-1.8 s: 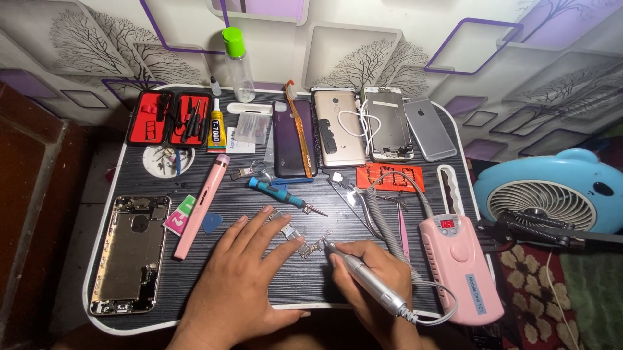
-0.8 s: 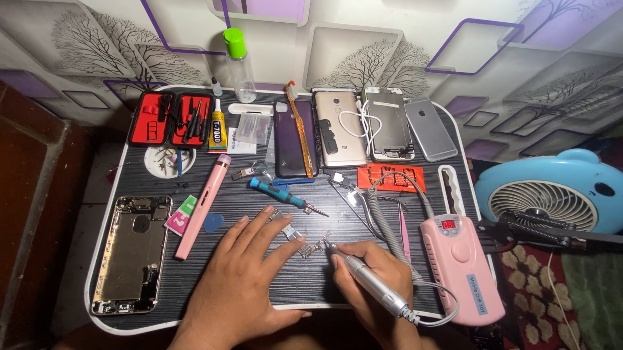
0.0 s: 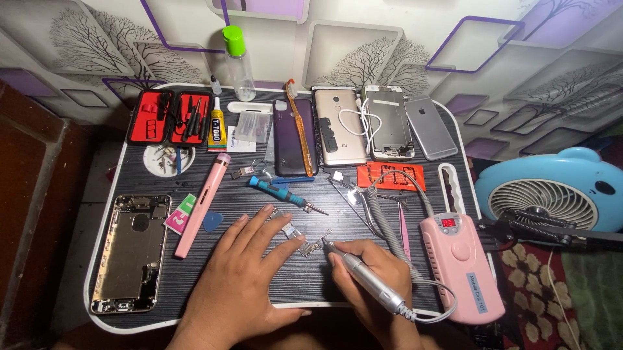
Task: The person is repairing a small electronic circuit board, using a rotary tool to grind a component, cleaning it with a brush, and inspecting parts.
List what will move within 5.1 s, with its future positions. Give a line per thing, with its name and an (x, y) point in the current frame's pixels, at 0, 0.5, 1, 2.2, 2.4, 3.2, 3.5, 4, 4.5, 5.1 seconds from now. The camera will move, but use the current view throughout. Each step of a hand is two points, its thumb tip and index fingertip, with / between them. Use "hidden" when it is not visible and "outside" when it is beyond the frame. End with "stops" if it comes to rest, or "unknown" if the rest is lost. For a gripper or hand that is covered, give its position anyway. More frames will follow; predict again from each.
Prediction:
right hand: (333, 260)/(337, 249) (332, 262)/(337, 253) (332, 263)/(338, 253) (331, 263)/(337, 253) (332, 263)/(336, 254) (336, 269)/(342, 261) (335, 268)/(341, 260) stops

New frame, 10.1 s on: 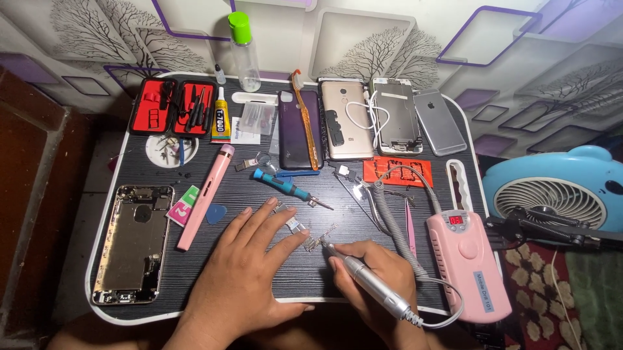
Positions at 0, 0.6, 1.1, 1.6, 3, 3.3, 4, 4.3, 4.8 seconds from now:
silver rotary tool handpiece: (374, 283) (374, 284) (376, 286) (373, 285) (373, 287) (372, 284) (382, 286) (419, 305) (407, 336)
left hand: (310, 309)/(306, 233) (311, 309)/(307, 233) (312, 310)/(306, 233) (310, 309)/(306, 234) (308, 309)/(307, 233) (308, 309)/(306, 234) (310, 309)/(306, 233) (318, 328)/(313, 251) outside/(404, 344)
right hand: (333, 264)/(338, 252) (332, 266)/(338, 254) (333, 267)/(340, 256) (329, 266)/(336, 255) (330, 266)/(335, 257) (331, 265)/(336, 254) (339, 267)/(342, 254) (375, 280)/(388, 269) outside/(393, 279)

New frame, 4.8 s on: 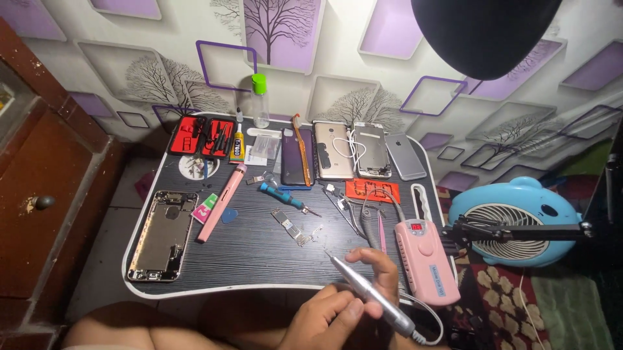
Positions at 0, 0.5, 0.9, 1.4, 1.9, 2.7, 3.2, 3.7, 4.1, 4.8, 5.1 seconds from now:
silver rotary tool handpiece: (370, 294) (340, 261) (313, 250) (313, 252) (314, 252) (314, 252) (315, 252) (308, 254) (310, 256) (320, 268) (323, 269)
orange toothbrush: (302, 150) (302, 150) (302, 150) (302, 150) (302, 150) (302, 150) (302, 150) (302, 146) (319, 133) (353, 220) (364, 210)
left hand: (362, 304)/(370, 306) (340, 259)/(353, 262) (313, 248)/(326, 254) (312, 249)/(327, 252) (312, 249)/(328, 252) (314, 250)/(328, 252) (314, 250)/(327, 243) (308, 252)/(319, 240) (311, 251)/(318, 237) (327, 274)/(333, 257) (335, 278)/(335, 258)
right hand: (369, 311)/(362, 256) (342, 310)/(324, 307) (426, 246)/(433, 244) (424, 244)/(426, 242) (428, 250)/(436, 242) (413, 245)/(425, 235) (371, 221)/(381, 213) (307, 156)/(316, 161) (341, 153)/(346, 161) (380, 222)/(390, 234) (387, 222)/(396, 236)

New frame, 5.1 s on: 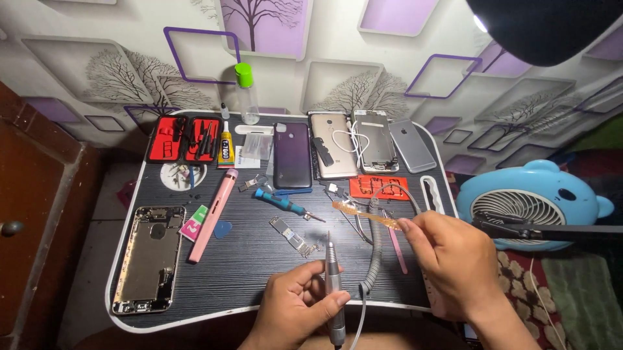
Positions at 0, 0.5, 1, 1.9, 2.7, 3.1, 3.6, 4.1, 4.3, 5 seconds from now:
silver rotary tool handpiece: (333, 289) (338, 288) (488, 202) (441, 199) (444, 195) stops
orange toothbrush: (375, 218) (430, 242) (519, 204) (429, 157) (438, 149) (357, 259) (349, 269) (344, 273) (346, 280) (344, 287)
small circuit board: (293, 237) (293, 237) (293, 237) (293, 237) (293, 237) (293, 237) (296, 243) (300, 244) (302, 255) (304, 263)
left hand: (347, 299)/(345, 273) (349, 282)/(352, 262) (458, 200)/(465, 220) (316, 277)/(298, 229) (316, 274)/(300, 229) (294, 260)/(293, 228) (299, 251)/(303, 235) (300, 251)/(304, 237) (299, 259)/(303, 246) (299, 270)/(296, 259)
right hand: (402, 231)/(412, 245) (434, 266)/(439, 271) (494, 238)/(521, 229) (442, 200)/(460, 200) (428, 181)/(469, 172) (372, 296)/(368, 265) (366, 319)/(359, 277) (361, 310)/(352, 276) (365, 323)/(356, 281) (361, 317)/(351, 292)

